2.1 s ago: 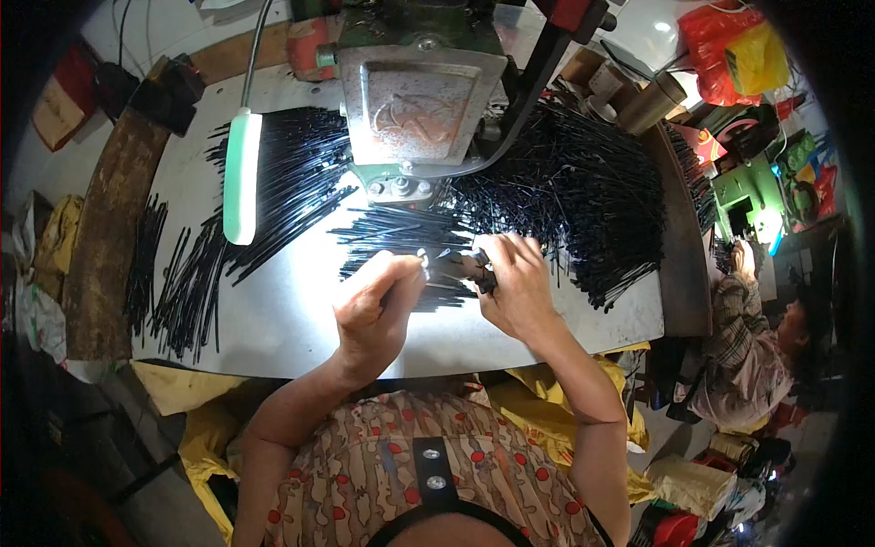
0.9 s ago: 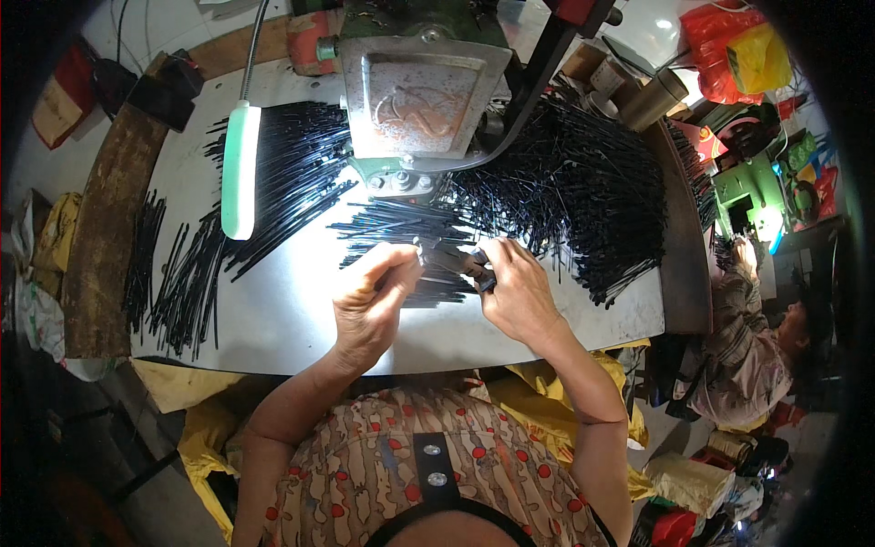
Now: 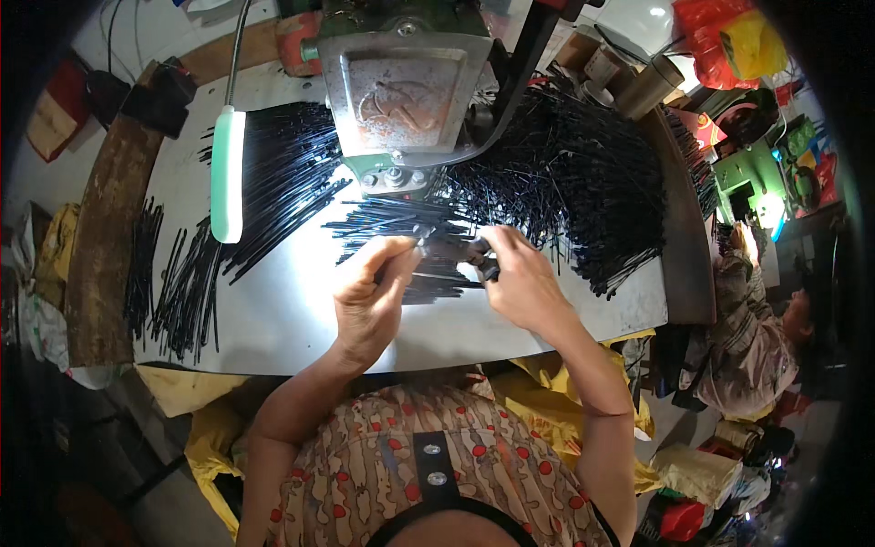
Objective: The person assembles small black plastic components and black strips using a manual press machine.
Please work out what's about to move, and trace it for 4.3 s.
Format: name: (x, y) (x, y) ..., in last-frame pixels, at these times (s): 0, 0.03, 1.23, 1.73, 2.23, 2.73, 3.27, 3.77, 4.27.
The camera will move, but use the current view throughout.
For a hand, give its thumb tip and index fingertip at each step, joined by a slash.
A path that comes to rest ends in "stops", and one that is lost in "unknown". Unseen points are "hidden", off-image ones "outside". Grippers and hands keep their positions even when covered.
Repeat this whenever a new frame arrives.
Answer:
black-handled pliers: (476, 258) (477, 254) (629, 279) stops
short black strip with link: (418, 242) (417, 242) (393, 222) (393, 225) (396, 226) (387, 217) (392, 217) (400, 204) (395, 211)
left hand: (412, 262)/(408, 243) (408, 258)/(405, 240) (387, 212)/(385, 200) (381, 210)/(388, 199) (385, 212)/(386, 204) (379, 203)/(380, 213) (377, 195)/(378, 189) (380, 206)/(384, 204) (378, 212)/(380, 207)
right hand: (487, 269)/(484, 238) (493, 270)/(492, 237) (386, 256)/(388, 269) (397, 256)/(405, 271) (414, 261)/(412, 261) (418, 251)/(410, 239) (418, 250)/(405, 237) (415, 228)/(416, 238) (409, 233)/(407, 246)

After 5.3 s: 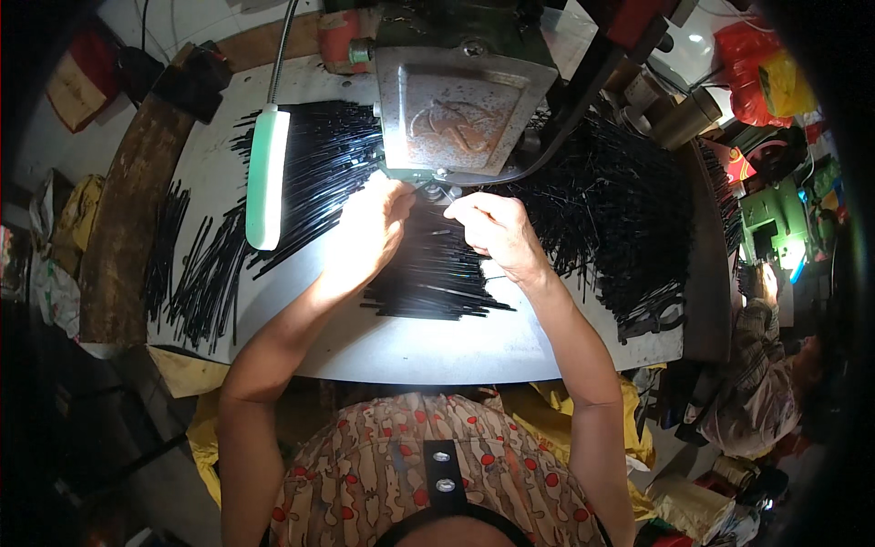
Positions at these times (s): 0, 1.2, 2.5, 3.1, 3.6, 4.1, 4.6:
short black strip with link: (432, 191) (434, 195) (493, 232) (485, 192) (480, 188) stops
left hand: (405, 200)/(410, 191) (415, 209)/(411, 206) (306, 189)/(303, 166) (349, 215)/(368, 188) (392, 212)/(400, 194) stops
right hand: (459, 215)/(451, 218) (444, 206)/(435, 215) (503, 222)/(495, 227) (490, 193)/(486, 193) (480, 190)/(471, 183) (489, 189)/(470, 182) (490, 189)/(464, 181)

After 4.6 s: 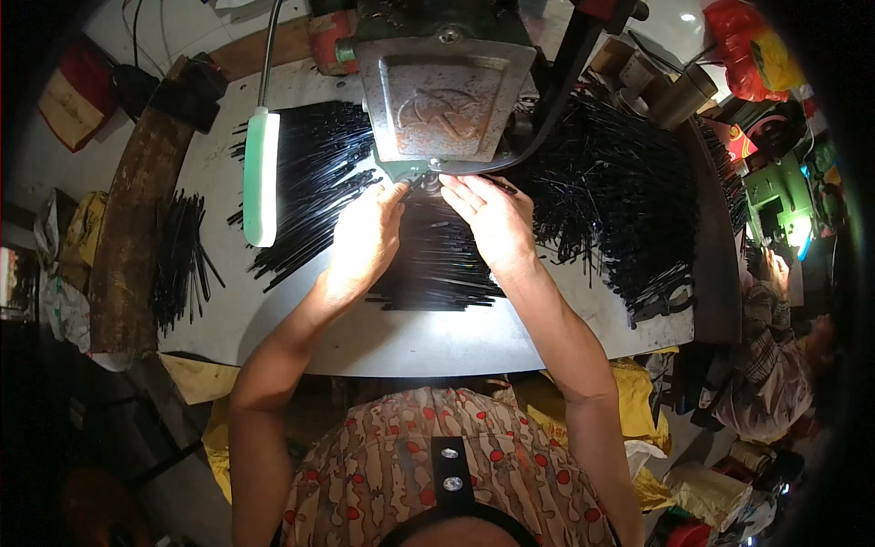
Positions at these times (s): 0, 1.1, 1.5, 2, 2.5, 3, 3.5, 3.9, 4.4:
short black strip with link: (479, 176) (447, 217) (459, 181) (450, 173) (449, 173) (422, 175) (415, 197) (404, 236) (402, 241)
long black rib strip: (390, 189) (407, 273) (413, 185) (416, 171) (415, 171) (404, 173) (421, 196) (403, 248) (393, 268)
thin black rod: hidden hidden hidden hidden hidden hidden hidden (599, 256) (502, 283)
left hand: (398, 205)/(405, 186) (421, 255)/(417, 279) (429, 247)/(420, 217) (397, 164)/(406, 175) (390, 170)/(403, 183) (387, 174)/(400, 183) (381, 179)/(388, 184) (402, 189)/(405, 193) (414, 212)/(415, 196)
right hand: (488, 177)/(462, 172) (437, 221)/(438, 225) (488, 175)/(472, 178) (489, 166)/(465, 166) (481, 171)/(463, 170) (471, 174)/(459, 175) (609, 241)/(606, 233) (601, 239)/(606, 230) (444, 212)/(440, 207)

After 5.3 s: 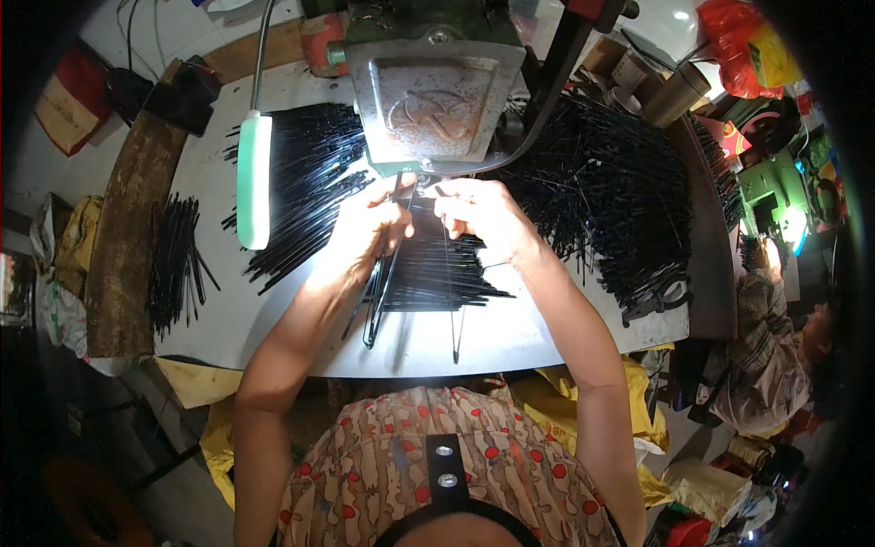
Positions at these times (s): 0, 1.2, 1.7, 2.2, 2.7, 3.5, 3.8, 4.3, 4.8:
long black rib strip: (380, 273) (384, 270) (387, 264) (381, 265) (394, 262) (392, 260) (386, 260) (297, 280) (227, 297)
thin black rod: (448, 278) (476, 272) (446, 274) (445, 273) (440, 274) (434, 271) (424, 268) hidden hidden
thin black wire link: hidden hidden hidden hidden hidden hidden (496, 197) (517, 240) (514, 220)
left hand: (402, 216)/(411, 182) (406, 211)/(409, 191) (415, 202)/(404, 201) (413, 202)/(399, 197) (421, 195)/(403, 193) (420, 192)/(402, 193) (416, 194)/(399, 195) (290, 226)/(290, 207) (405, 232)/(407, 224)
right hand: (442, 197)/(432, 199) (439, 198)/(430, 204) (430, 197)/(427, 206) (431, 198)/(426, 205) (430, 195)/(425, 206) (431, 191)/(426, 205) (503, 195)/(498, 200) (532, 242)/(525, 236) (522, 218)/(525, 214)

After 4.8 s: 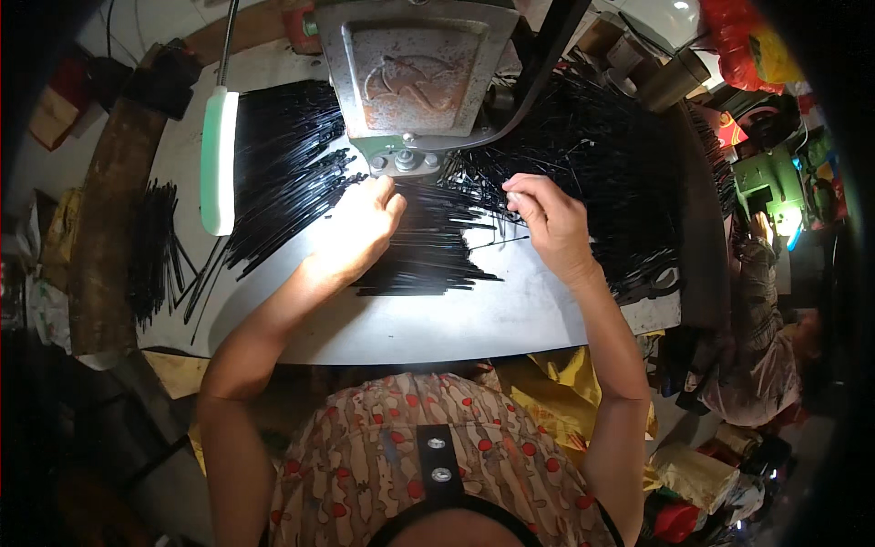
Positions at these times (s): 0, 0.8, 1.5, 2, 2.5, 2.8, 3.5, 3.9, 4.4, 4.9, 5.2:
short black strip: (390, 200) (386, 187) (388, 164) (390, 161) (401, 163) (448, 197) (466, 162) (461, 155) (460, 153) (462, 153) (457, 158)
thin black wire link: (503, 200) (424, 189) (417, 166) (419, 162) (416, 162) (441, 175) (459, 165) hidden hidden hidden hidden
long black rib strip: hidden hidden hidden hidden hidden hidden (341, 165) (358, 171) (359, 172) (359, 170) (356, 179)
left hand: (388, 212)/(391, 204) (373, 200)/(379, 190) (378, 174)/(381, 161) (386, 171)/(388, 158) (392, 193)/(392, 169) (356, 209)/(360, 205) (326, 183)/(334, 176) (369, 187)/(374, 164) (370, 184)/(377, 165) (366, 183)/(375, 162) (349, 189)/(345, 186)
right hand: (512, 198)/(515, 194) (443, 194)/(444, 189) (426, 179)/(421, 183) (427, 173)/(423, 183) (420, 170)/(423, 187) (441, 165)/(435, 179) (456, 163)/(448, 169) (453, 154)/(446, 153) (451, 154)/(443, 146) (451, 156)/(447, 148) (460, 164)/(458, 168)

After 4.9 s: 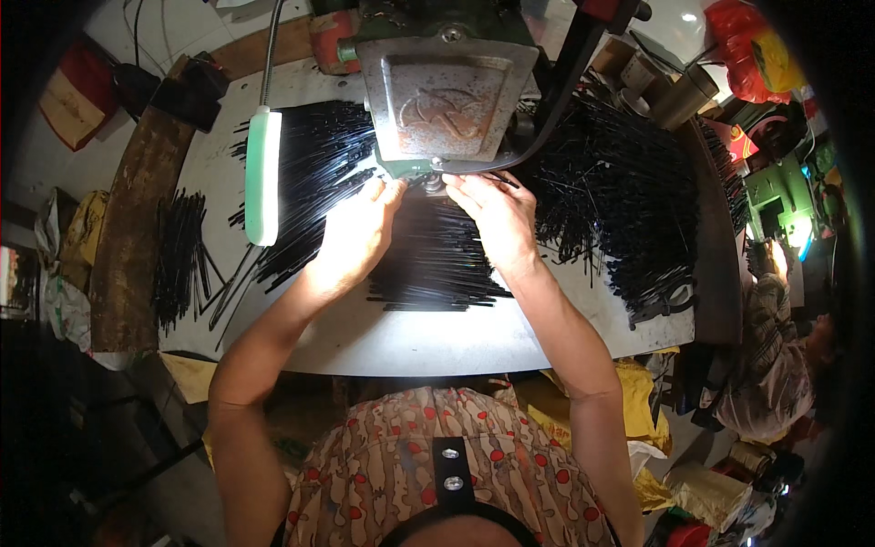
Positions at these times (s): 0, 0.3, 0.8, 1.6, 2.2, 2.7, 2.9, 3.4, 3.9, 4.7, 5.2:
short black strip: (484, 175) (479, 180) (463, 198) (455, 175) (453, 176) (421, 171) (433, 182) (419, 255) (396, 254) (403, 255) (410, 257)
long black rib strip: (386, 190) (383, 198) (419, 233) (411, 173) (405, 175) (392, 171) (414, 174) (406, 258) (381, 267) (390, 266) (394, 264)
thin black rod: hidden hidden hidden hidden hidden hidden hidden hidden (493, 263) (497, 269) (463, 276)
left hand: (393, 203)/(401, 183) (377, 207)/(373, 205) (413, 245)/(406, 232) (405, 164)/(415, 174) (407, 166)/(417, 176) (399, 171)/(409, 182) (390, 168)/(401, 177) (407, 196)/(411, 195) (412, 215)/(414, 192) (418, 219)/(420, 188) (425, 210)/(410, 212)
right hand: (473, 177)/(469, 170) (481, 186)/(480, 189) (453, 198)/(445, 204) (482, 175)/(472, 173) (483, 174)/(472, 171) (475, 175)/(464, 176) (499, 201)/(490, 201) (579, 218)/(578, 206) (445, 190)/(441, 196) (444, 186)/(443, 196) (443, 195)/(438, 202)

